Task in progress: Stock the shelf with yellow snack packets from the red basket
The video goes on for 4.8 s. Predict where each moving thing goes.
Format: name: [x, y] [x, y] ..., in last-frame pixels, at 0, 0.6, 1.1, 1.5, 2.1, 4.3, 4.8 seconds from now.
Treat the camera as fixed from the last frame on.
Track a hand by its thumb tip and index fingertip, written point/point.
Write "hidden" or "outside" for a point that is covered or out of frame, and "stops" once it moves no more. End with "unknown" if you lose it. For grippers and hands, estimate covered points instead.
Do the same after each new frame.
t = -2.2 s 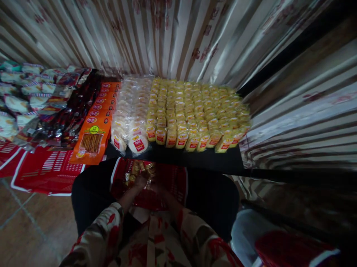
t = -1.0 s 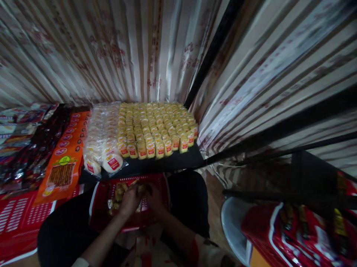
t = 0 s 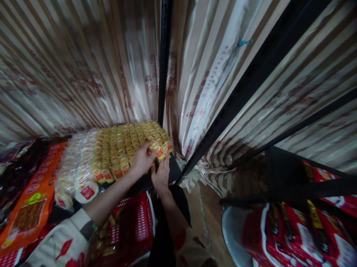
yellow snack packet: [159, 152] [169, 148] stops
left hand: [154, 151]/[154, 144] [167, 145]/[167, 141] [170, 145]/[170, 143] [170, 146]/[169, 145] [168, 147]/[172, 144] unknown

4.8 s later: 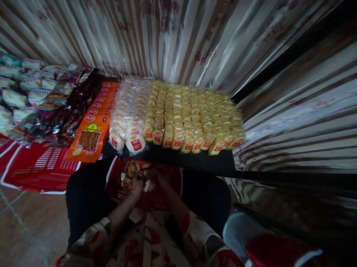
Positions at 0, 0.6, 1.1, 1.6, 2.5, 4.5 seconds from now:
yellow snack packet: [148, 173] [166, 179] [189, 179] [220, 159] [241, 146] [237, 146]
left hand: [144, 176]/[146, 172] [156, 183]/[161, 177] [190, 184]/[190, 176] [224, 162]/[222, 153] [247, 148]/[250, 146] unknown
right hand: [156, 169]/[156, 168] [175, 177]/[169, 179] [199, 176]/[191, 187] [222, 177]/[220, 166] [229, 166]/[242, 155] unknown

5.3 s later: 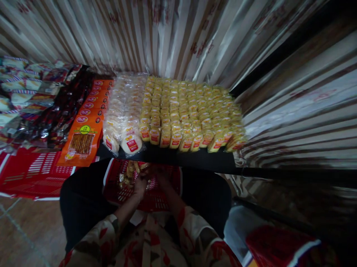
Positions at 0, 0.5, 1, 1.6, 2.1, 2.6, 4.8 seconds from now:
yellow snack packet: [146, 172] [157, 176] [175, 176] [207, 162] [239, 141] [232, 142] [227, 144]
left hand: [148, 176]/[148, 175] [148, 187]/[152, 178] [173, 184]/[173, 176] [212, 165]/[211, 155] [247, 140]/[252, 132] [238, 142]/[239, 138] [153, 185]/[152, 183]
right hand: [155, 168]/[154, 168] [164, 176]/[164, 173] [190, 181]/[182, 184] [222, 179]/[210, 174] [225, 169]/[226, 157] [228, 163]/[234, 151] unknown

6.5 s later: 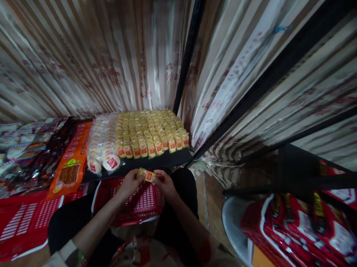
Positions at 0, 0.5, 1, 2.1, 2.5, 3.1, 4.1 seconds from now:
yellow snack packet: [147, 176] [165, 149] [167, 145] [166, 145] [167, 143] stops
left hand: [146, 173]/[145, 175] [163, 149]/[163, 142] [165, 146]/[168, 142] [164, 155]/[167, 147] [166, 155]/[169, 149] [168, 156]/[170, 149] [165, 161]/[169, 150]
right hand: [153, 178]/[153, 173] [172, 163]/[170, 157] [170, 160]/[167, 151] [168, 158]/[168, 148] [168, 158]/[169, 148] [167, 158]/[170, 147] [178, 152]/[179, 141]

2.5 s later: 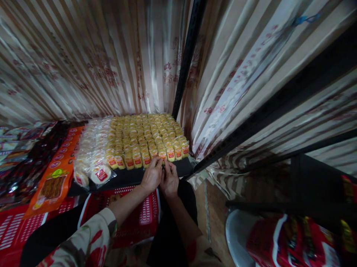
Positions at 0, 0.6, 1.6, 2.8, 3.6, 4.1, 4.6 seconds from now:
left hand: [162, 168]/[165, 160] [164, 168]/[167, 159] [161, 174]/[166, 161] [161, 177]/[166, 159] [160, 176]/[165, 160] [159, 150]/[157, 139] [162, 142]/[159, 136]
right hand: [164, 170]/[165, 159] [163, 170]/[167, 158] [175, 164]/[178, 151] [168, 157]/[183, 148] [166, 159]/[181, 148] [164, 158]/[181, 148] [163, 158]/[181, 148]

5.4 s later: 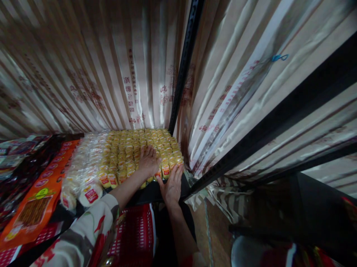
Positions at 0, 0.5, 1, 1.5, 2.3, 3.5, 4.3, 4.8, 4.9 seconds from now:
left hand: [160, 157]/[156, 151] [163, 158]/[157, 150] [159, 151]/[153, 147] [159, 150]/[153, 143] [158, 147]/[154, 141] [156, 139]/[153, 135] [158, 138]/[156, 137] [161, 140]/[158, 137] [161, 140]/[158, 137]

